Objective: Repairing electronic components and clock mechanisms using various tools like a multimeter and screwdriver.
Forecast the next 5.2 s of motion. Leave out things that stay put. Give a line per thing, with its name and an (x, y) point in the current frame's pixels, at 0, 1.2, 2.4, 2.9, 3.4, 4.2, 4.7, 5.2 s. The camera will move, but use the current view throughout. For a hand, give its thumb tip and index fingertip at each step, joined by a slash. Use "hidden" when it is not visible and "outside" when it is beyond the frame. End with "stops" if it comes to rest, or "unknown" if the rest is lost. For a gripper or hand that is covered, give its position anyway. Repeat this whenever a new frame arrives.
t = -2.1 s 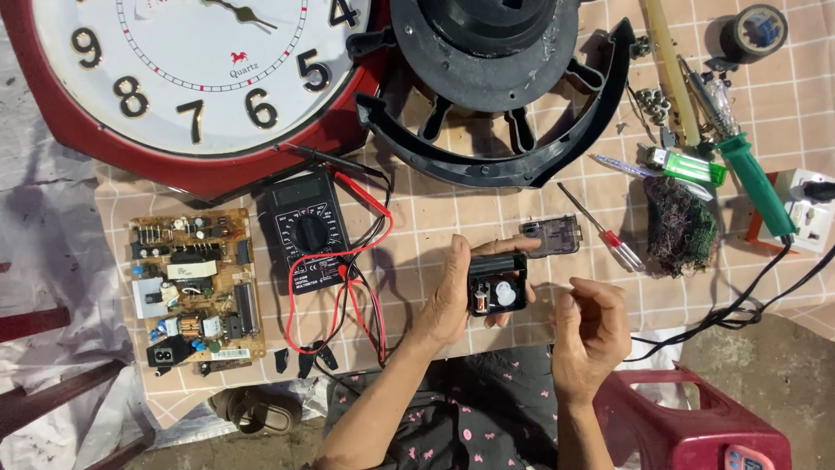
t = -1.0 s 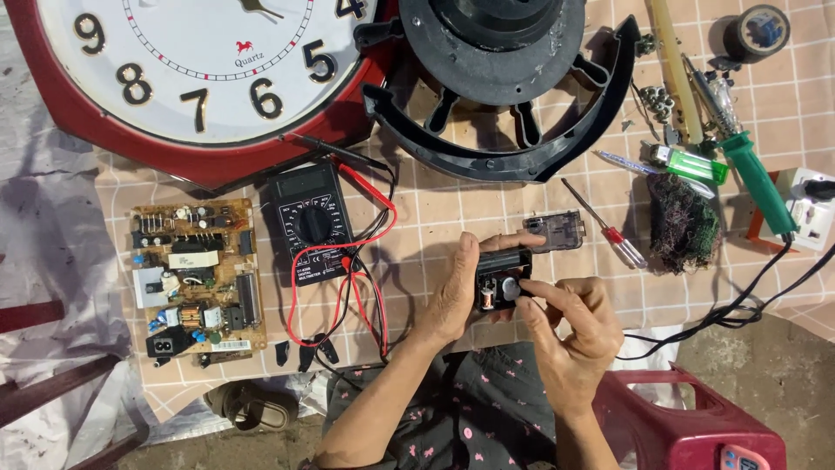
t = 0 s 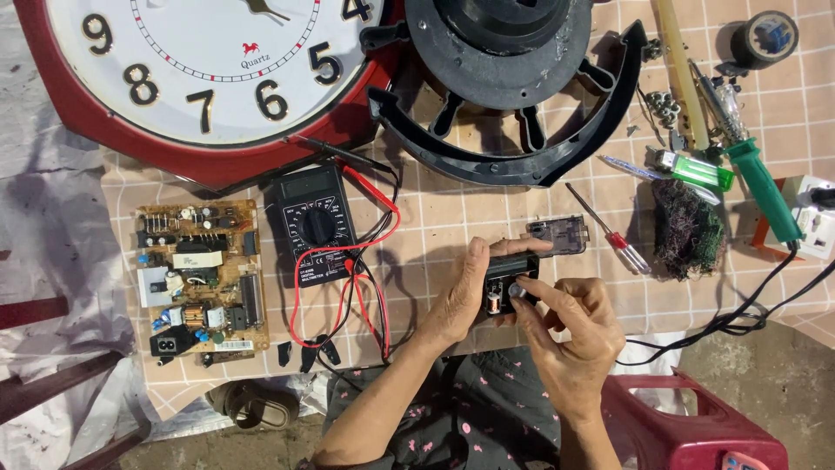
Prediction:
small white plastic gear: (517, 290) (535, 293) (588, 297) (574, 248) hidden hidden hidden hidden
small black plate with gear: hidden (516, 299) (517, 296) (514, 298) (518, 300) (516, 298) (520, 300) (584, 275)
right hand: (515, 301)/(527, 281) (538, 304)/(547, 286) (582, 306)/(596, 292) (571, 251)/(579, 243) (548, 298)/(556, 288) (518, 305)/(529, 288) (530, 300)/(532, 291) (596, 284)/(592, 284)

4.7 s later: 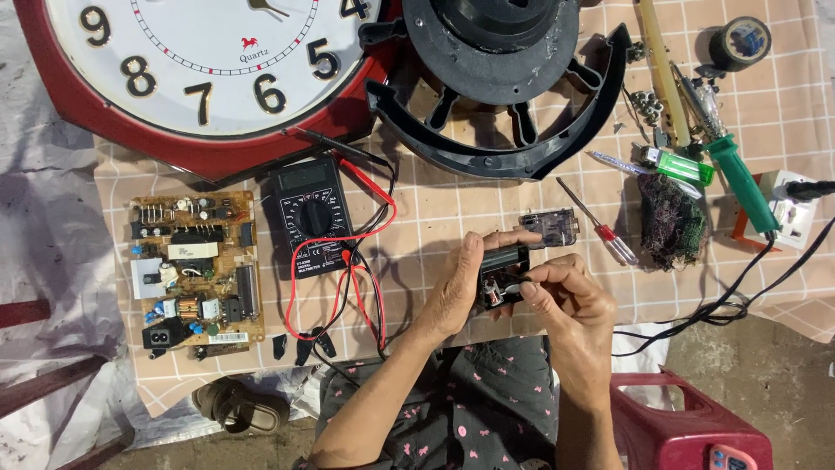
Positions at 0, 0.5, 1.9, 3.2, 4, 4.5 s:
black square clock movement housing: (501, 275) (503, 276) (505, 273) (488, 284) (459, 334) (463, 332)
small black plate with gear: (514, 287) (576, 263) (570, 257) (548, 230) stops
small green circuit board with copper coil: (493, 294) (500, 280) (501, 277) (504, 265) (580, 304) (540, 242)
left hand: (475, 232)/(538, 241) (473, 233)/(537, 238) (471, 232)/(532, 235) (429, 239)/(516, 252) (389, 269)/(465, 268) (395, 262)/(475, 255)
right hand: (525, 286)/(527, 277) (588, 270)/(583, 271) (584, 262)/(577, 263) (580, 292)/(554, 252) (583, 309)/(585, 278) (541, 252)/(552, 242)

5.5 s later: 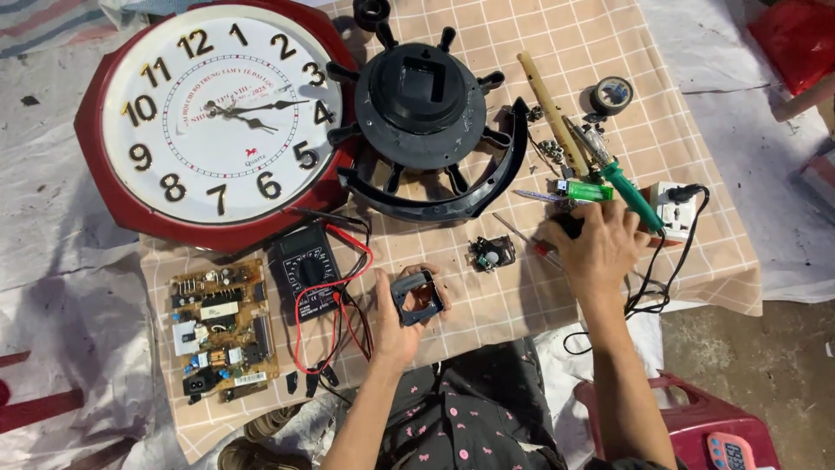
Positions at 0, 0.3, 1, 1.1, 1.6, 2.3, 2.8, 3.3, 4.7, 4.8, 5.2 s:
black square clock movement housing: (416, 298) (418, 296) (424, 276) stops
dark striped scouring cloth: (577, 225) (599, 227) (558, 281) (555, 283) (525, 290) (466, 296) (485, 285) (497, 303) (486, 329) (489, 330) (502, 332)
left hand: (374, 272)/(433, 268) (379, 270)/(437, 273) (402, 252)/(427, 247) (416, 256)/(423, 244) (532, 330)/(503, 282) (416, 261)/(427, 256) (431, 288)/(428, 264) (423, 318)/(435, 295) (423, 338)/(420, 340) (417, 343)/(425, 333) (482, 343)/(470, 338)
right hand: (561, 227)/(582, 216) (616, 220)/(623, 218) (590, 270)/(589, 248) (592, 273)/(590, 239) (557, 284)/(554, 274) (530, 301)/(510, 271) (550, 272)/(572, 224) (574, 323)/(571, 295) (561, 327)/(564, 300) (570, 325)/(573, 318) (535, 340)/(546, 323)

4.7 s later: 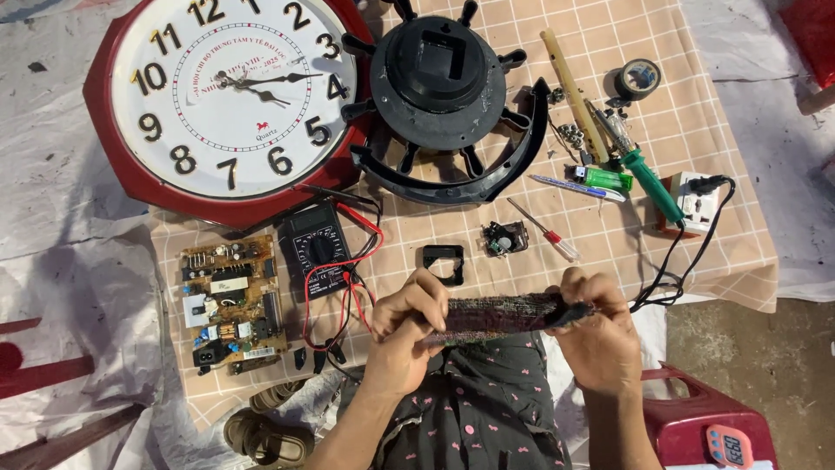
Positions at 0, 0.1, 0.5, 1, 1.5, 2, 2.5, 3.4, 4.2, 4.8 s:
black square clock movement housing: (444, 265) (444, 265) (444, 265) (444, 265) (444, 265) (444, 265) (444, 265) (468, 299) (447, 295) (448, 287)
dark striped scouring cloth: (502, 317) (506, 319) (517, 321) (485, 312) (475, 312) (515, 303) (505, 281) (504, 304) (525, 311) (513, 313)
left hand: (438, 324)/(436, 326) (433, 329)/(441, 319) (497, 331)/(484, 326) (476, 296)/(482, 292) (474, 315)/(469, 311) (460, 311)/(428, 251) (451, 296)/(431, 242) (469, 335)/(478, 271) (443, 328)/(449, 264) (440, 318)/(442, 257)
right hand: (580, 319)/(585, 291) (590, 317)/(593, 310) (550, 331)/(564, 314) (498, 344)/(489, 343) (507, 344)/(490, 331) (511, 303)/(508, 292) (501, 279)/(523, 259) (498, 300)/(505, 285) (511, 307)/(519, 304) (499, 320)/(502, 313)

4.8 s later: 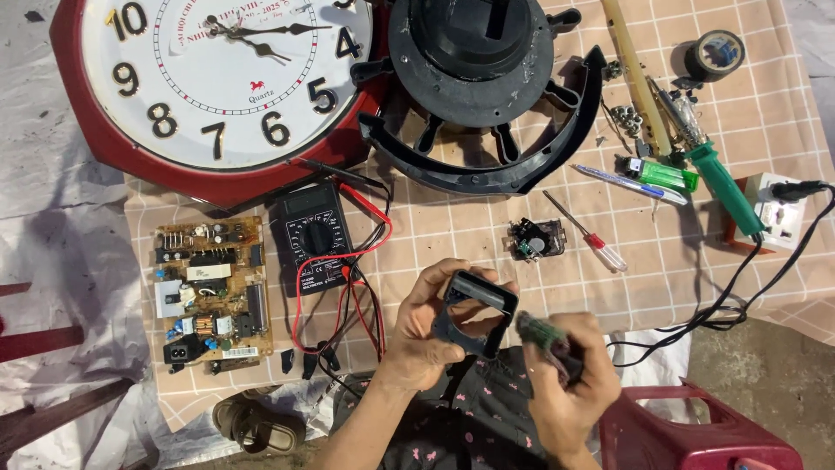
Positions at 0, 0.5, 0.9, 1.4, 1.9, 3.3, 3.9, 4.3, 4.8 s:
black square clock movement housing: (475, 313) (462, 310) (475, 316) (477, 325) (494, 330) (473, 318) (491, 333) (492, 332) (475, 293)
dark striped scouring cloth: (549, 343) (540, 361) (533, 371) (526, 369) (554, 343) (569, 335) (538, 322) (538, 323) (543, 347)
left hand: (460, 352)/(466, 269) (455, 352)/(451, 265) (473, 361)/(471, 270) (468, 368)/(484, 274) (497, 375)/(500, 283) (457, 349)/(478, 270) (492, 374)/(498, 288) (493, 370)/(499, 289) (478, 330)/(450, 262)
right hand: (530, 351)/(536, 342) (526, 358)/(533, 350) (517, 363)/(528, 346) (517, 370)/(517, 348) (536, 343)/(547, 320) (549, 339)/(548, 325) (523, 317)/(533, 305) (523, 317)/(530, 305) (530, 351)/(537, 334)

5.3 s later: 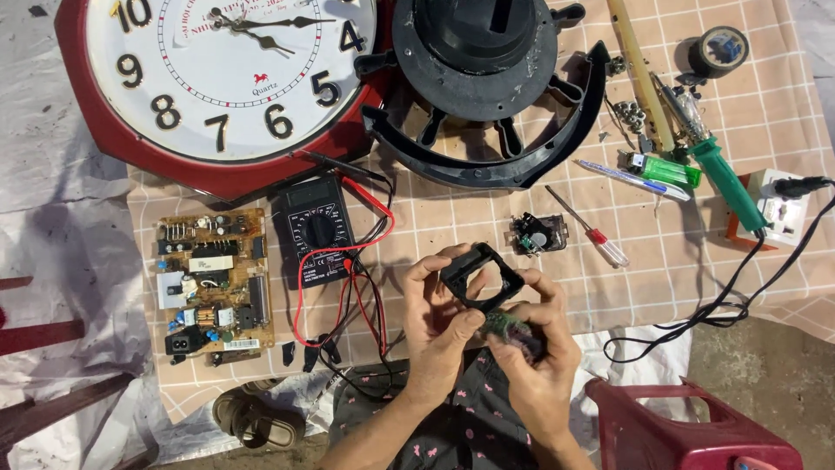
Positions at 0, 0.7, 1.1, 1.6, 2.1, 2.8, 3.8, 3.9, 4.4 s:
black square clock movement housing: (481, 278) (482, 288) (474, 283) (486, 295) (496, 310) (504, 324) (491, 300) (493, 295) (479, 301)
dark striped scouring cloth: (515, 336) (531, 328) (533, 331) (549, 312) (578, 309) (546, 318) (548, 326) (514, 348) (616, 248)
left hand: (478, 313)/(451, 266) (497, 327)/(452, 263) (447, 303)/(465, 240) (453, 311)/(481, 246) (478, 339)/(487, 255) (506, 363)/(511, 278) (497, 344)/(487, 258) (499, 341)/(489, 260) (473, 339)/(472, 260)
right hand: (494, 330)/(506, 321) (514, 325)/(532, 314) (525, 327)/(532, 311) (546, 301)/(555, 282) (559, 305)/(580, 285) (527, 312)/(527, 294) (527, 327)/(533, 311) (497, 342)/(502, 324) (596, 249)/(615, 225)

